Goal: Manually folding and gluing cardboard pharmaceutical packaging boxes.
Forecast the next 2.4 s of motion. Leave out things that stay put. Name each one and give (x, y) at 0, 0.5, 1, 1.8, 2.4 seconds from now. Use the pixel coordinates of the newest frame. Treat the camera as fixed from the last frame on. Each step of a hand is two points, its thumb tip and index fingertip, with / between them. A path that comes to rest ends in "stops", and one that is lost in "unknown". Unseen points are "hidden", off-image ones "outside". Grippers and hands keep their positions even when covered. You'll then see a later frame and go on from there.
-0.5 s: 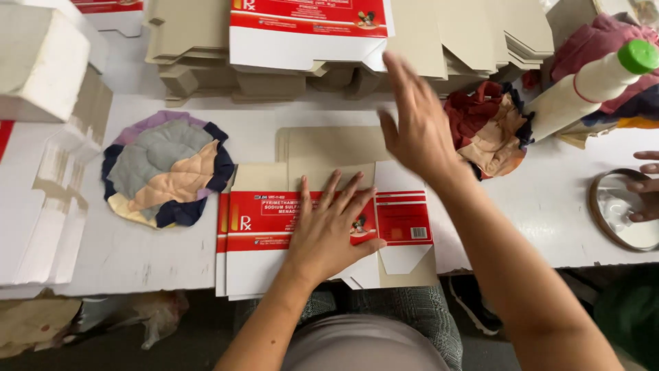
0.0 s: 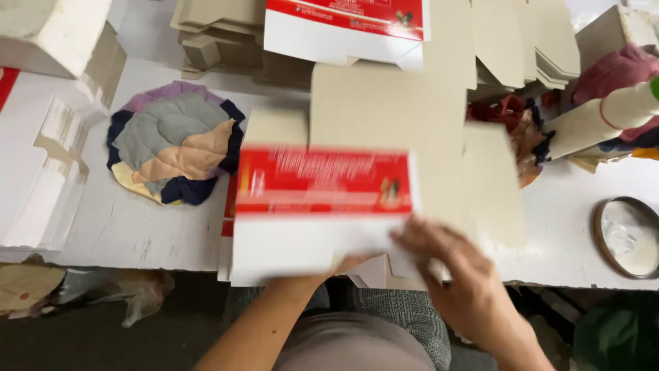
red and white cardboard box blank: (371, 177) (357, 204) (360, 202) (353, 201) (354, 203)
left hand: (384, 241)/(371, 184) (250, 154)/(249, 132) (314, 198)/(299, 181) (361, 193)/(350, 178) (370, 196)/(354, 184)
right hand: (416, 263)/(414, 218) (372, 232)/(397, 178) (366, 264)/(398, 185) (568, 227)/(635, 214) (587, 240)/(607, 241)

